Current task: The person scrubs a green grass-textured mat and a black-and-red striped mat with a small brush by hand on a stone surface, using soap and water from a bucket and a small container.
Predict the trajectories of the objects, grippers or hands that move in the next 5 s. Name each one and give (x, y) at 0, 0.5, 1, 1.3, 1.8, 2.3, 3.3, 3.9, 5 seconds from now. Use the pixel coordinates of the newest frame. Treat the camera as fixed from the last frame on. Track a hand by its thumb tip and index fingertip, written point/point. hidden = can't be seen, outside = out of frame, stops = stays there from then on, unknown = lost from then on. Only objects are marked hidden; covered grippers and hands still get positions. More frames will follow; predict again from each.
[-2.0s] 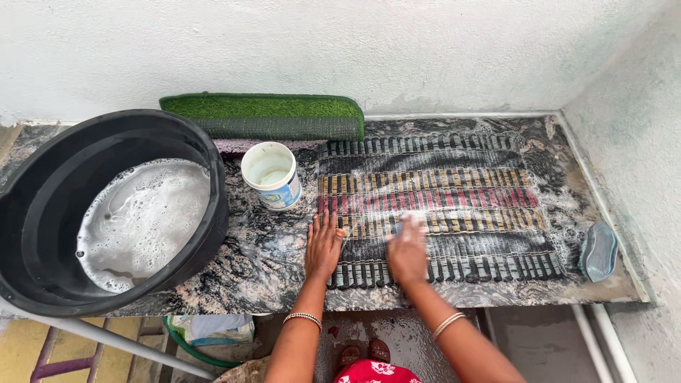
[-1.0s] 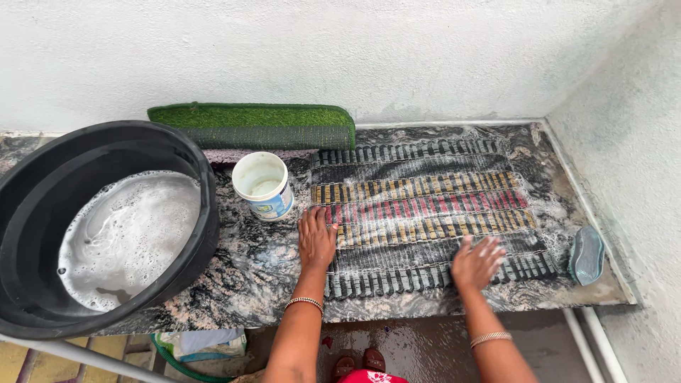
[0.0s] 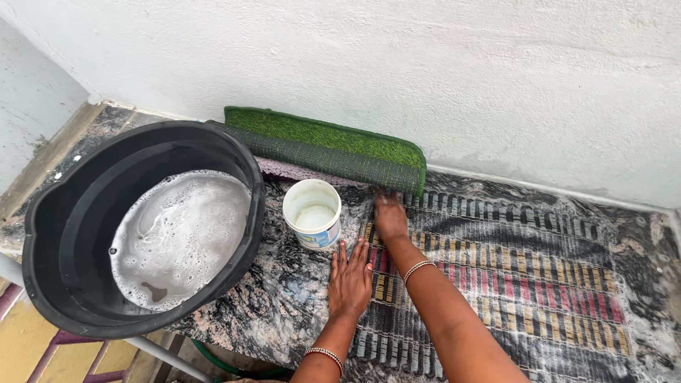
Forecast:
blue soap bar: hidden hidden hidden (509, 286) (461, 285) (382, 319) (278, 269) stops
grey-blue scrub brush: outside outside outside outside outside outside (524, 309) (527, 324) (487, 338)
black-and-red striped mat: (490, 285) (488, 291) (492, 298) (486, 294) (487, 298) (488, 298) (488, 298) (492, 303) (495, 303)
left hand: (368, 264)/(364, 242) (370, 267)/(365, 244) (375, 269)/(370, 247) (374, 273)/(372, 248) (376, 270)/(373, 249) (383, 285)/(381, 267) (314, 297)/(304, 286) (369, 313)/(370, 286) (371, 312)/(372, 284)
right hand: (382, 206)/(375, 187) (530, 238)/(546, 226) (380, 272)/(383, 252) (505, 293)/(523, 279) (452, 296)/(469, 281) (518, 347)/(529, 325) (514, 335)/(542, 316) (516, 336)/(533, 318) (468, 356)/(482, 355)

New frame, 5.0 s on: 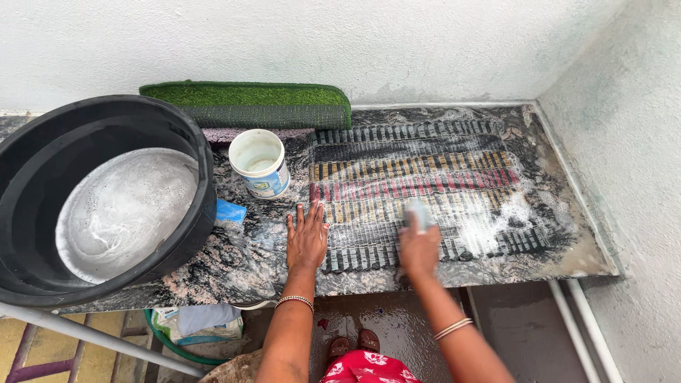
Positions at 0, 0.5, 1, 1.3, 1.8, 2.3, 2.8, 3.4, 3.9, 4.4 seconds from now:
grey-blue scrub brush: (418, 215) (467, 218) (326, 216) (436, 188) (467, 187) (406, 181) (455, 168) (339, 182) (494, 182) (326, 181)
left hand: (325, 225)/(321, 204) (323, 225)/(314, 204) (320, 227)/(311, 207) (318, 224)/(310, 204) (320, 213)/(312, 206) (324, 205)/(315, 186) (321, 206)/(313, 186) (323, 209)/(313, 187) stops
right hand: (406, 230)/(417, 228) (457, 228)/(468, 214) (329, 232)/(329, 214) (425, 198)/(434, 187) (454, 199)/(467, 185) (398, 197)/(406, 185) (447, 177)/(458, 166) (340, 195)/(340, 184) (484, 188)/(496, 179) (326, 193)/(328, 180)

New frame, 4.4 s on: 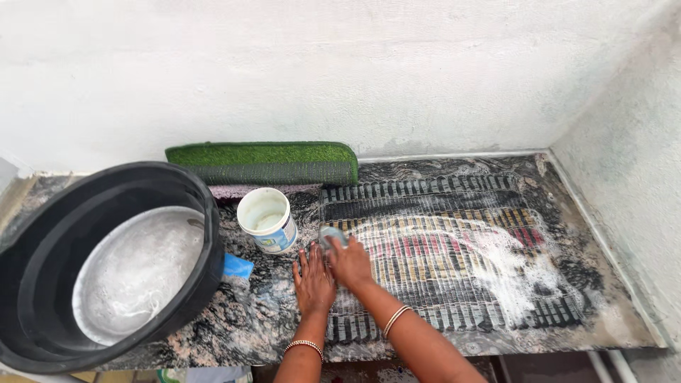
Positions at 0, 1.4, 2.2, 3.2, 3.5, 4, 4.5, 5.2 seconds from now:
grey-blue scrub brush: (332, 238) (481, 248) (569, 291) (501, 258) (505, 265) (402, 231) (481, 217) (363, 201)
black-and-red striped mat: (438, 251) (430, 249) (425, 249) (430, 257) (433, 263) (435, 258) stops
left hand: (330, 267)/(316, 246) (334, 268)/(325, 246) (346, 273)/(336, 252) (341, 282)/(334, 257) (337, 272)/(332, 259) (333, 257)/(323, 235) (332, 252)/(324, 231) (333, 252)/(319, 234)
right hand: (333, 249)/(335, 236) (467, 258)/(477, 250) (550, 292)/(571, 285) (490, 266)/(499, 253) (494, 273)/(506, 264) (398, 247)/(408, 236) (473, 222)/(487, 212) (364, 213)/(367, 201)

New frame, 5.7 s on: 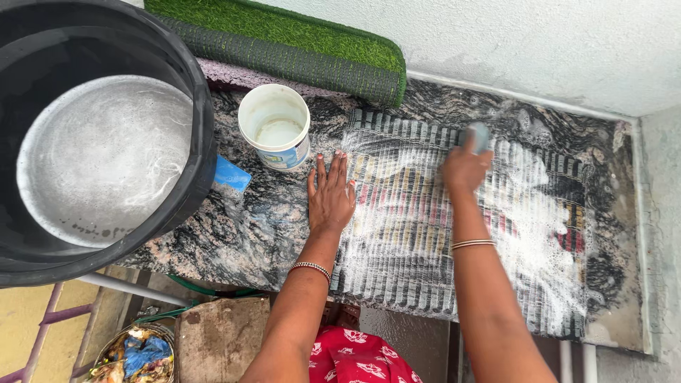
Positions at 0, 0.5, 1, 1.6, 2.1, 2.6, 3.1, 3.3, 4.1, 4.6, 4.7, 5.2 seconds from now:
grey-blue scrub brush: (475, 139) (419, 111) (425, 120) (408, 130) (535, 173) (368, 170) (568, 231) (529, 209) (550, 223) (391, 170) (446, 175) (507, 242)
right hand: (457, 151)/(482, 148) (399, 120)/(408, 104) (416, 127)/(430, 113) (395, 141)/(413, 128) (520, 178)/(538, 168) (364, 188)/(372, 169) (552, 229)/(569, 225) (509, 212)/(532, 212) (530, 222)/(553, 224) (384, 185)/(387, 170) (436, 184)/(444, 172) (504, 248)/(512, 236)

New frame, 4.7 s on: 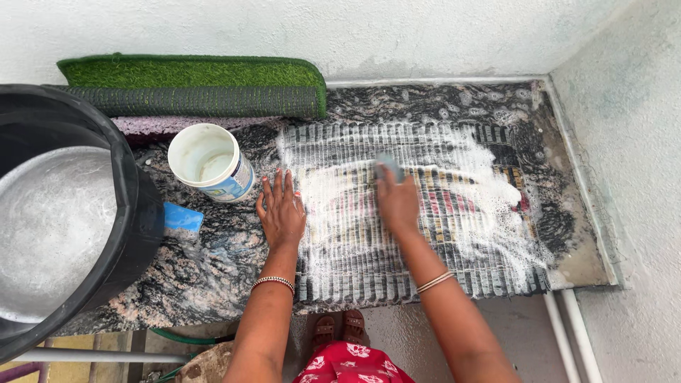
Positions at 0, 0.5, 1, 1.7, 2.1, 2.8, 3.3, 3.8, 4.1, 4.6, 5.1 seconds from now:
grey-blue scrub brush: (387, 169) (457, 217) (428, 207) (559, 241) (374, 228) (386, 211) (551, 227) (374, 189) (530, 202) (528, 200) (383, 171)
black-and-red striped mat: (413, 206) (407, 205) (399, 202) stops
left hand: (295, 196)/(287, 172) (296, 192)/(289, 169) (363, 212)/(350, 188) (356, 211)/(355, 188) (354, 210)/(353, 187) (354, 211)/(354, 187) (354, 209)/(353, 186) (351, 210)/(346, 189) (348, 208)/(347, 186) (365, 187)/(349, 178) (363, 185)/(354, 166)
right hand: (380, 180)/(386, 167) (455, 223)/(462, 210) (406, 221)/(417, 207) (537, 239)/(552, 229) (372, 248)/(371, 228) (381, 231)/(384, 211) (534, 222)/(552, 219) (373, 204)/(377, 187) (511, 199)/(528, 194) (511, 210)/(530, 202) (380, 185)/(384, 169)

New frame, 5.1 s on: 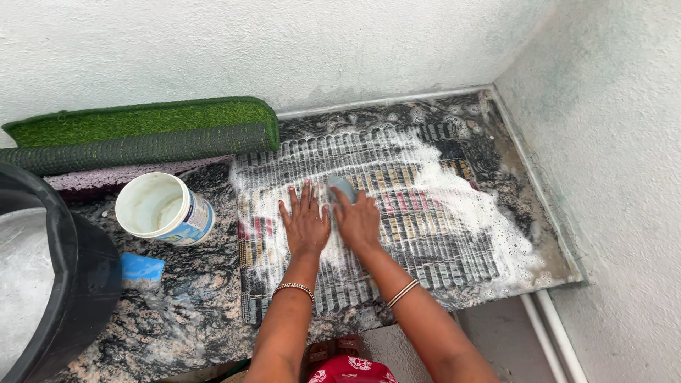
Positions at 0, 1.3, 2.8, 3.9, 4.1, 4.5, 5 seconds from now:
grey-blue scrub brush: (340, 190) (459, 173) (471, 136) (371, 132) (364, 132) (460, 123) (403, 186)
left hand: (323, 207)/(314, 188) (377, 191)/(366, 171) (386, 192)/(371, 170) (385, 192)/(369, 167) (384, 194)/(368, 173) stops
right hand: (339, 205)/(341, 188) (450, 182)/(457, 167) (457, 138)/(466, 130) (365, 148)/(373, 137) (365, 146)/(369, 134) (447, 128)/(456, 120) (396, 198)/(403, 183)

